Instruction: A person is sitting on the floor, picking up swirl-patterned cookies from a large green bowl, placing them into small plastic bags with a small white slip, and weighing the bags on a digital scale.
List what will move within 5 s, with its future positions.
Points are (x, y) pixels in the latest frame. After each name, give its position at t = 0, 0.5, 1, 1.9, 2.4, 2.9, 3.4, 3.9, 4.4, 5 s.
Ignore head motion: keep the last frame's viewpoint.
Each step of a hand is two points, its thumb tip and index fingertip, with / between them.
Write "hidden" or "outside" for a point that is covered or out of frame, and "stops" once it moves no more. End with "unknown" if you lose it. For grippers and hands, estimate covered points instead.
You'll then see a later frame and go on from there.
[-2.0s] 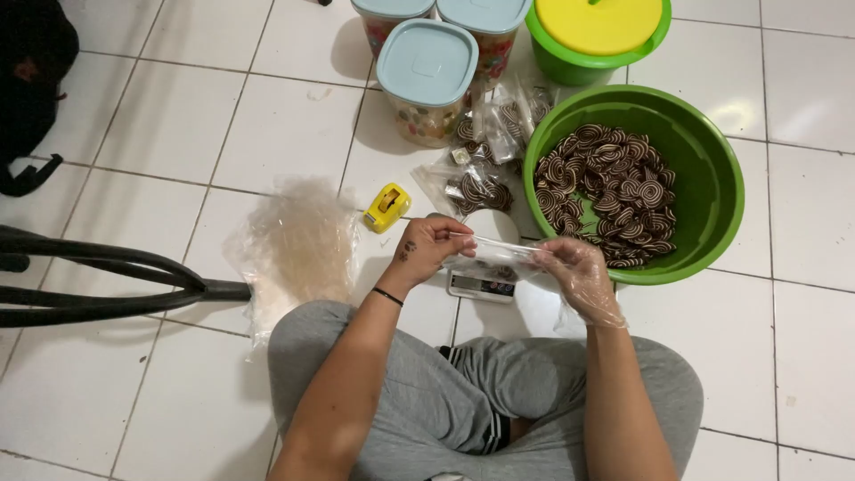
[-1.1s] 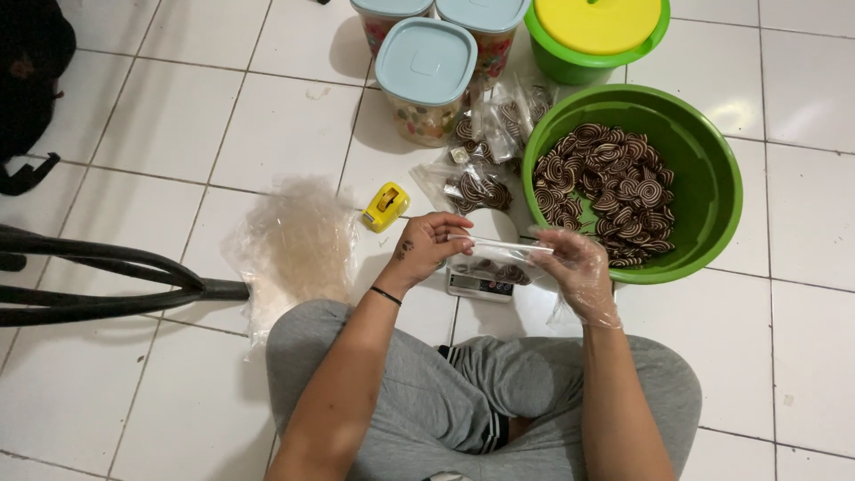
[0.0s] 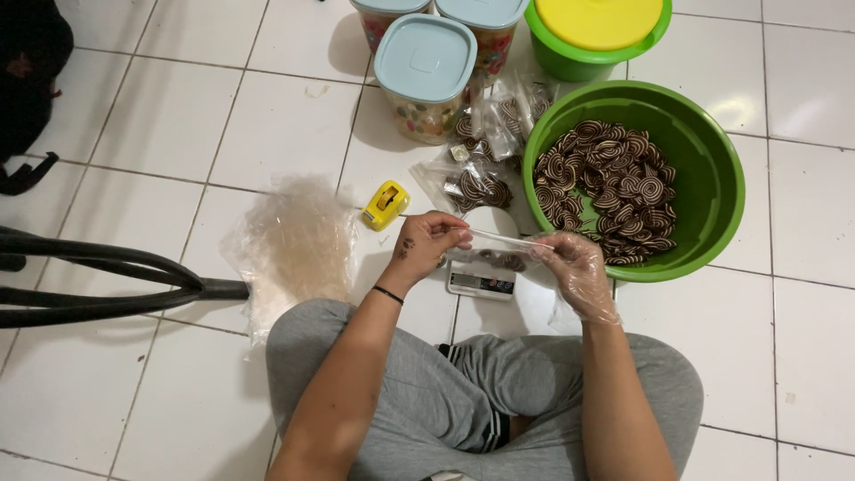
clear plastic bag of swirl cookies: (498, 257) (494, 261) (492, 267) (491, 272) (491, 283) (490, 273) (487, 287) (489, 272) (483, 283) (439, 297)
left hand: (467, 233)/(469, 223) (461, 235)/(466, 222) (467, 237)/(469, 225) (473, 258)/(476, 254) (482, 264)/(482, 268) (468, 249)/(468, 248) (477, 265)/(479, 265) (471, 253)/(476, 257) (476, 273)/(481, 276) (389, 218)/(391, 218)
right hand: (527, 252)/(530, 242) (531, 253)/(532, 239) (529, 253)/(529, 244) (504, 267)/(506, 259) (495, 273)/(496, 267) (510, 268)/(507, 263) (503, 277)/(501, 274) (521, 260)/(528, 258) (487, 281)/(486, 271) (450, 288)/(447, 286)

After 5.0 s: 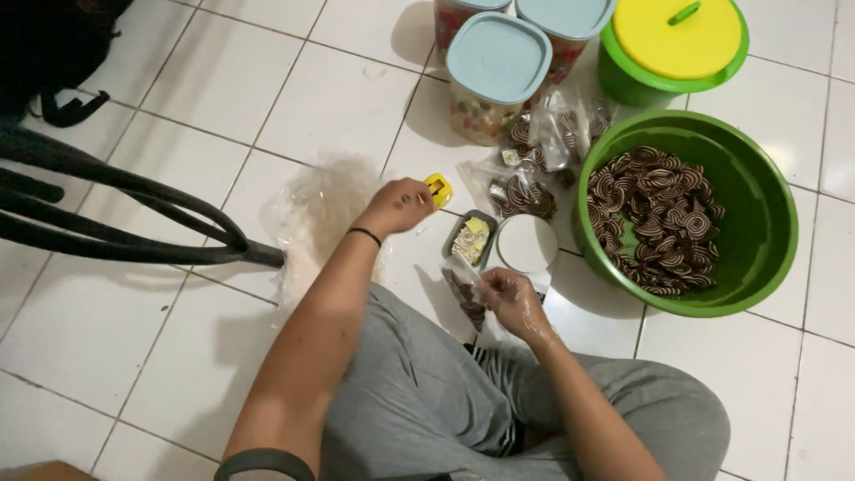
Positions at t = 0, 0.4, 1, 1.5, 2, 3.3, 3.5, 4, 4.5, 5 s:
clear plastic bag of swirl cookies: (468, 294) (434, 159) (434, 173) (438, 175) (439, 175) (442, 178) stops
left hand: (429, 208)/(430, 209) (416, 200)/(413, 200) (415, 212)/(416, 217) (413, 213)/(413, 217) (413, 207)/(415, 213) (408, 205)/(410, 212) (407, 205)/(412, 212) (410, 209)/(414, 212) (398, 228)/(400, 229) (396, 227)/(398, 230)
right hand: (480, 287)/(477, 285) (436, 171)/(433, 169) (421, 211)/(430, 197) stops

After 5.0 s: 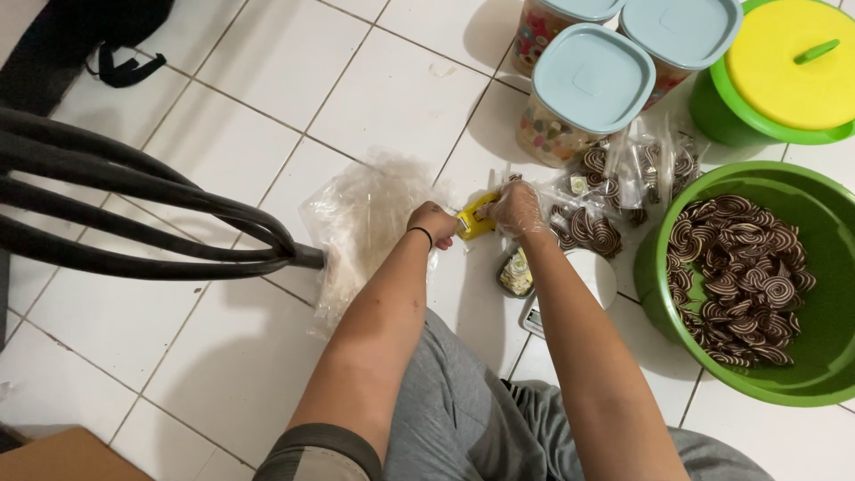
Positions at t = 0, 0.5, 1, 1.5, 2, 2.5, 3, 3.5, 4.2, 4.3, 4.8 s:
clear plastic bag of swirl cookies: (512, 183) (512, 185) (531, 208) (606, 326) (617, 309) (622, 304) (622, 307) (624, 311) (623, 315) (619, 317) (602, 327)
left hand: (448, 231)/(449, 233) (453, 226)/(451, 223) (519, 200)/(507, 140) (590, 300)/(618, 256) (590, 259)/(592, 249) (617, 300)/(619, 287) (615, 302)/(619, 255) (620, 303)/(614, 247) (617, 299)/(587, 239) (616, 299)/(591, 237) (595, 302)/(599, 299)
right hand: (481, 214)/(492, 204) (484, 213)/(496, 204) (549, 217)/(543, 212) (625, 329)/(622, 316) (644, 316)/(645, 310) (639, 305)/(640, 297) (635, 304)/(635, 296) (634, 306)/(634, 297) (635, 312)/(634, 307) (634, 313)/(633, 308) (629, 319)/(635, 315)

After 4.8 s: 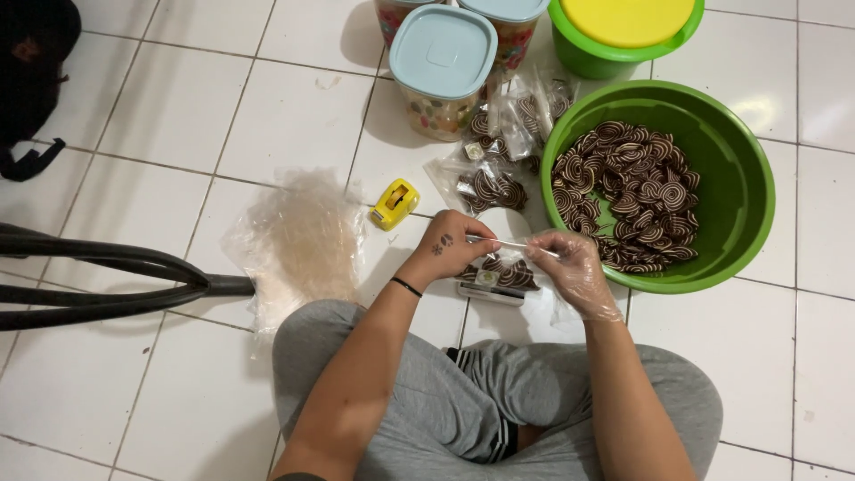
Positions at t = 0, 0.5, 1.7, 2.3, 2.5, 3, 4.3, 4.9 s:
clear plastic bag of swirl cookies: (502, 267) (500, 265) (494, 278) (488, 276) (491, 266) (535, 118) (526, 106) (526, 106)
left hand: (489, 247)/(493, 244) (486, 244)/(488, 243) (491, 260)/(492, 259) (482, 245)/(486, 244) (481, 243)/(484, 244) (465, 201)/(440, 173) (434, 234)/(429, 210) (321, 279)/(301, 261)
right hand: (521, 254)/(527, 250) (515, 257)/(517, 250) (503, 271)/(501, 266) (502, 258)/(500, 269) (503, 261)/(499, 248) (542, 124)/(537, 111) (439, 272)/(439, 262) (333, 282)/(319, 234)

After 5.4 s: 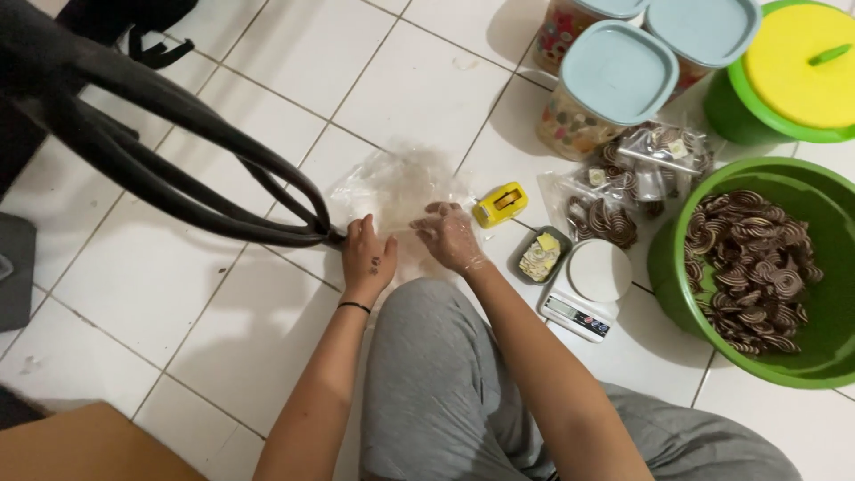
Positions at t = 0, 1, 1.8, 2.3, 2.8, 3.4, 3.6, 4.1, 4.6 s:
empty clear plastic bag: (407, 214) (444, 206) (598, 269) (598, 282) (603, 268) (621, 297) (623, 297) (605, 283) (622, 278)
left hand: (394, 238)/(371, 219) (416, 222)/(413, 218) (573, 246)/(576, 250) (569, 229)/(575, 232) (616, 266)/(590, 216) (610, 256)/(577, 236) (603, 260)/(594, 254) (582, 242)/(567, 250) (634, 289)/(607, 309)
right hand: (419, 233)/(416, 228) (456, 211)/(466, 180) (614, 305)/(608, 314) (640, 305)/(631, 316) (625, 294)/(617, 312) (687, 319)/(706, 326) (689, 314)/(701, 321) (644, 293)/(648, 283) (592, 311)/(610, 289)

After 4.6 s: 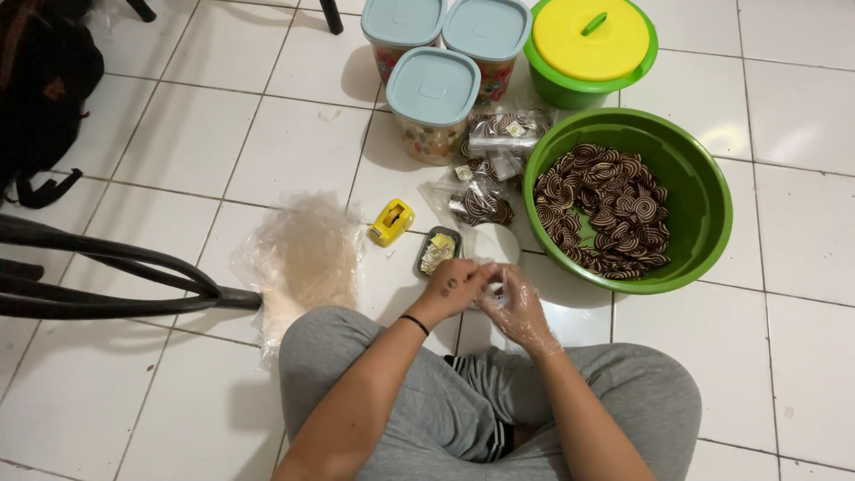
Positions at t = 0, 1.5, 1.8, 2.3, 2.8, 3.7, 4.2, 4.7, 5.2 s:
empty clear plastic bag: (486, 261) (481, 243) (486, 247) (484, 262) (479, 271) (483, 268) (478, 252) (476, 251) (483, 256)
left hand: (494, 266)/(484, 291) (493, 282)/(487, 292) (504, 294)/(496, 305) (512, 304)/(488, 326) (477, 240)/(451, 222) (450, 239)/(464, 250) (433, 241)/(451, 246) (453, 242)/(455, 244) (459, 248)/(460, 248)
right hand: (474, 297)/(484, 273) (496, 269)/(500, 245) (497, 258)/(504, 236) (481, 282)/(480, 266) (480, 292)/(488, 243) (497, 297)/(484, 276) (553, 285)/(556, 256) (552, 251)/(564, 233) (535, 263)/(549, 245)

